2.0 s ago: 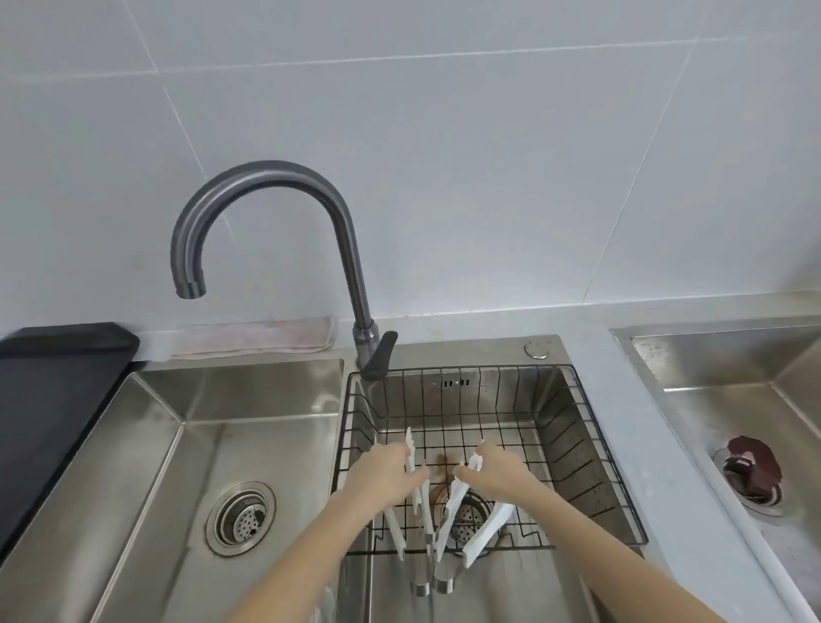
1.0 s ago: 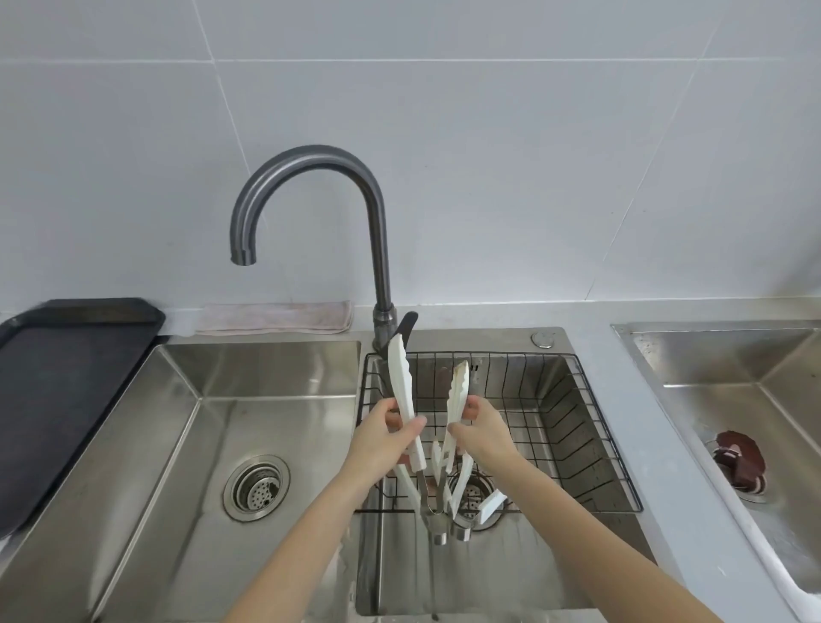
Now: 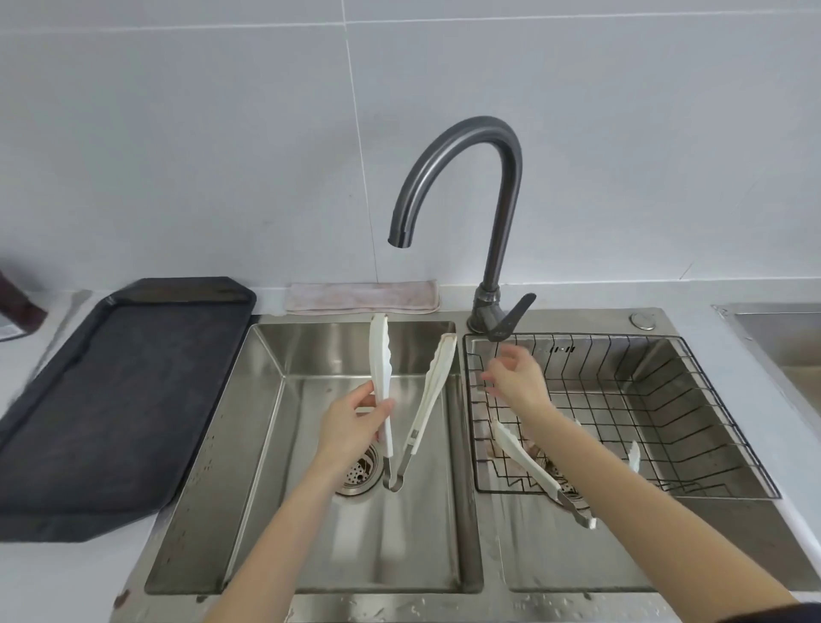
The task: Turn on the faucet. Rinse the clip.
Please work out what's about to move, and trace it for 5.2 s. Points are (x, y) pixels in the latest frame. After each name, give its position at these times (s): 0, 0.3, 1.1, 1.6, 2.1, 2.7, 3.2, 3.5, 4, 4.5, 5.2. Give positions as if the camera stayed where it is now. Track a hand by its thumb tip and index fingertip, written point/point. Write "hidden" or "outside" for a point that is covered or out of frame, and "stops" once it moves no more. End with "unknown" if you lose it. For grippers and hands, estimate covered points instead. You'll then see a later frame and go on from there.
white tongs with metal hinge: (405, 398) (397, 392) (397, 409) (379, 404) (356, 401) (374, 411) (375, 415) (382, 413) (416, 385) (437, 377) (423, 389)
left hand: (391, 400)/(398, 386) (385, 394)/(390, 378) (377, 410)/(380, 391) (363, 403)/(371, 393) (342, 395)/(345, 378) (349, 415)/(356, 404) (356, 421)/(371, 420) (358, 417)/(372, 412) (407, 394)/(424, 388) (418, 389)/(426, 379) (394, 309)/(405, 320)
right hand: (493, 363)/(500, 344) (513, 300)/(529, 274) (526, 317)/(516, 308) (446, 344)/(438, 338) (397, 363)/(380, 365) (399, 324)/(400, 337) (390, 323)/(380, 330) (390, 315)/(391, 324) (414, 335)/(408, 347) (434, 337)/(436, 336) (439, 375)/(420, 399)

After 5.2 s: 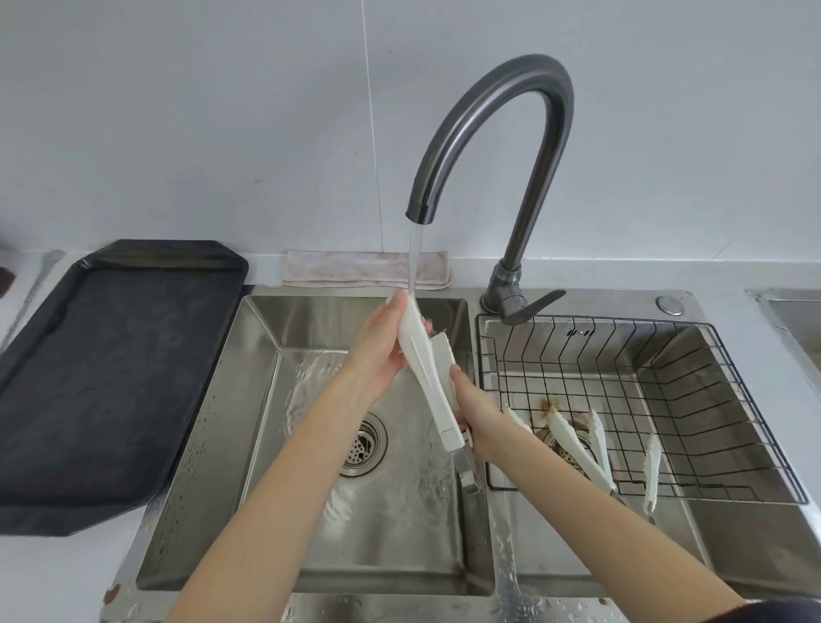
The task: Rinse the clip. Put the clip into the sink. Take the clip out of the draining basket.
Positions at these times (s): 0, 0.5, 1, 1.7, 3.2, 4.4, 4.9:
white tongs with metal hinge: (437, 382) (443, 368) (409, 368) (392, 362) (402, 463) (402, 476) (402, 476)
left hand: (407, 291)/(419, 304) (427, 286)/(435, 280) (331, 277)/(344, 285) (367, 357)/(362, 330) (382, 450)/(380, 440) (567, 436)/(551, 391) (604, 448)/(568, 443)
right hand: (454, 365)/(433, 392) (462, 346)/(433, 370) (431, 322)/(421, 339) (395, 326)/(403, 308) (405, 433)/(426, 427) (622, 433)/(618, 393) (639, 449)/(642, 430)

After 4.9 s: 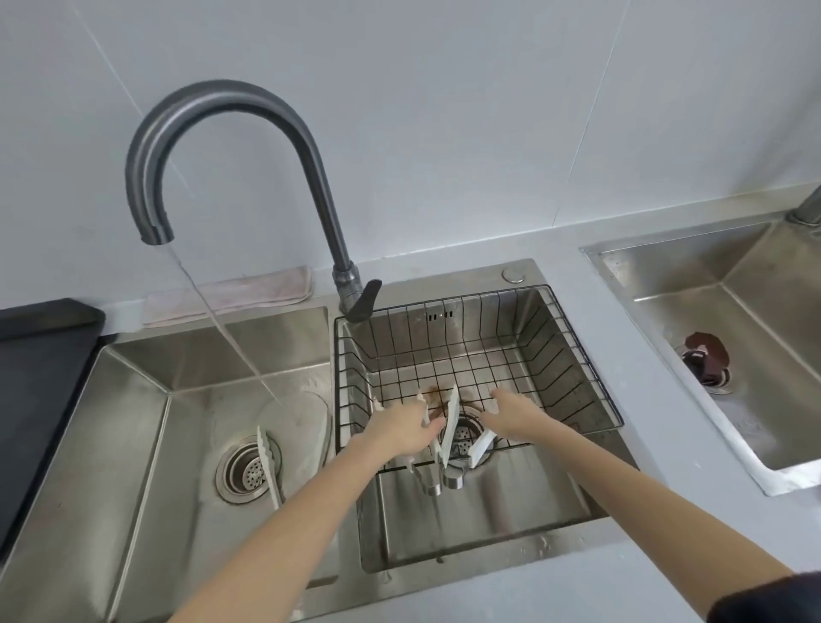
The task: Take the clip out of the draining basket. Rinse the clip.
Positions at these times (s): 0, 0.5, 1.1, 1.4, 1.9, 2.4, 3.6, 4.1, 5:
white tongs with metal hinge: (463, 439) (448, 425) (317, 422) (234, 422) (187, 404) (178, 426) (200, 397) (252, 377) (259, 397)
left hand: (442, 417)/(421, 420) (433, 414)/(424, 391) (282, 386)/(276, 375) (205, 398)/(196, 387) (164, 389)/(159, 375) (144, 408)/(162, 410) (192, 388)/(205, 394) (251, 378)/(275, 377) (210, 313)/(250, 326)
right hand: (480, 410)/(492, 393) (469, 395)/(490, 358) (359, 358)/(367, 338) (294, 372)/(290, 358) (252, 361)/(237, 346) (225, 341)/(217, 351) (219, 328)/(199, 346) (231, 337)/(250, 319) (298, 383)/(280, 402)

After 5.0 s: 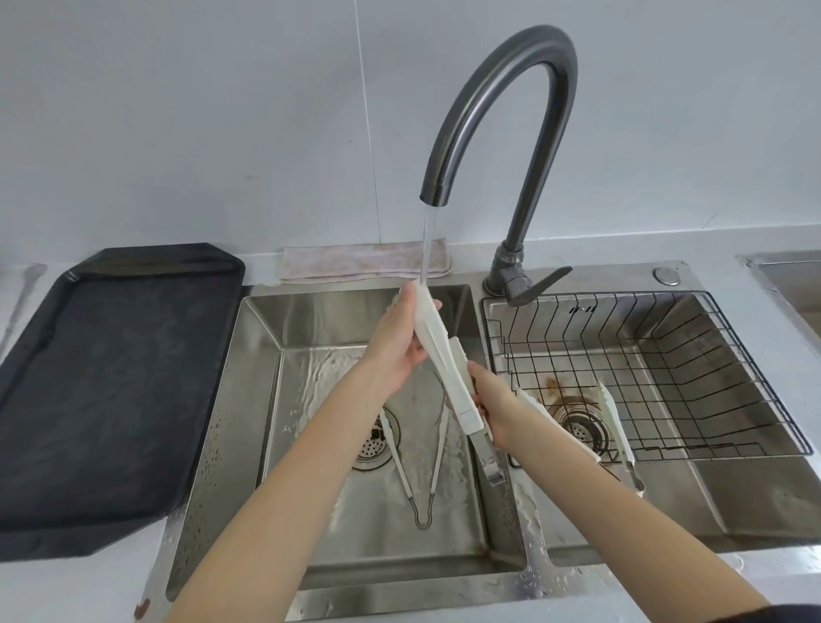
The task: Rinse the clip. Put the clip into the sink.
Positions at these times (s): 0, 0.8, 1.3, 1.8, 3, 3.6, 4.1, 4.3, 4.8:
white tongs with metal hinge: (453, 375) (462, 372) (493, 339) (483, 335) (422, 478) (422, 486) (421, 485) (424, 490) (424, 490)
left hand: (413, 282)/(444, 300) (421, 264)/(424, 278) (418, 300)/(433, 300) (418, 288)/(434, 290) (392, 453)/(376, 426) (392, 461)/(386, 439) (393, 436)/(386, 415) (398, 423)/(393, 403) (476, 395)/(465, 361)
right hand: (467, 363)/(448, 380) (493, 342)/(472, 355) (506, 276)/(518, 251) (495, 281)/(507, 255) (450, 431)/(448, 445) (445, 442)/(456, 446) (434, 431)/(444, 406) (440, 427)/(449, 391) (525, 398)/(522, 352)

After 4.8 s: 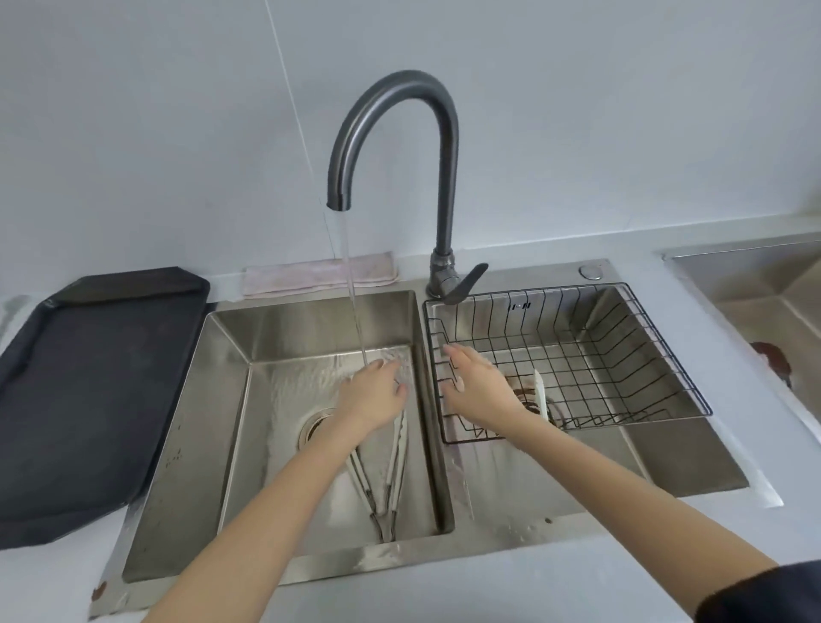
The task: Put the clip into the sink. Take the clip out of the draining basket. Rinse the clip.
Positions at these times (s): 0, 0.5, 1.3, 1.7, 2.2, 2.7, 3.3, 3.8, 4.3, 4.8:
white tongs with metal hinge: (523, 409) (521, 415) (509, 390) (458, 382) (342, 383) (306, 378) (335, 378) (336, 380) (379, 351) (398, 337)
left hand: (407, 379)/(401, 352) (502, 393)/(486, 376) (484, 379)/(478, 371) (425, 340)/(411, 336) (308, 342)/(295, 339) (270, 338)/(266, 337) (294, 359)/(307, 363) (299, 360)/(312, 366) (351, 348)/(364, 347) (363, 329)/(368, 334)
right hand: (447, 377)/(447, 340) (537, 392)/(538, 367) (528, 376)/(533, 352) (488, 334)/(479, 334) (379, 352)/(363, 354) (348, 333)/(337, 336) (355, 288)/(344, 304) (350, 293)/(343, 299) (370, 294)/(365, 305) (402, 287)/(403, 274)

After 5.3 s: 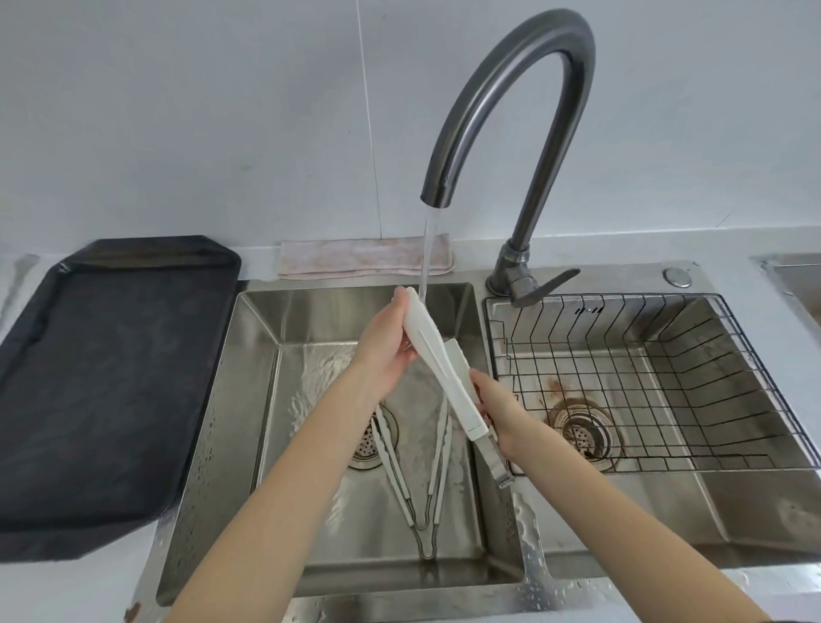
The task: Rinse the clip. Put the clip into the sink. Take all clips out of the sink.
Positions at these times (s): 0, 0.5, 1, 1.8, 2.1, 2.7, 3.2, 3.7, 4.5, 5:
white tongs with metal hinge: (416, 462) (416, 462) (416, 462) (416, 462) (416, 462) (416, 462) (416, 462) (416, 462) (412, 435) (399, 367)
white tongs with metal hinge: (418, 488) (418, 488) (418, 488) (418, 488) (418, 488) (418, 488) (418, 488) (418, 488) (413, 461) (404, 394)
white tongs with metal hinge: (453, 380) (458, 378) (464, 377) (475, 366) (448, 390) (415, 466) (416, 485) (412, 476) (410, 477) (406, 415)
left hand: (405, 288)/(426, 305) (426, 274)/(436, 293) (428, 304)/(437, 306) (426, 337)/(439, 334) (418, 387)/(400, 350) (385, 461)/(367, 418) (389, 467)/(361, 430) (386, 460)/(363, 419) (400, 448)/(365, 439) (390, 399)/(388, 389)
right hand: (468, 372)/(459, 387) (476, 364)/(458, 388) (497, 346)/(475, 356) (479, 328)/(497, 301) (467, 352)/(471, 343) (447, 453)/(454, 447) (450, 467)/(467, 453) (443, 460)/(459, 445) (417, 448)/(448, 431) (410, 394)/(414, 373)

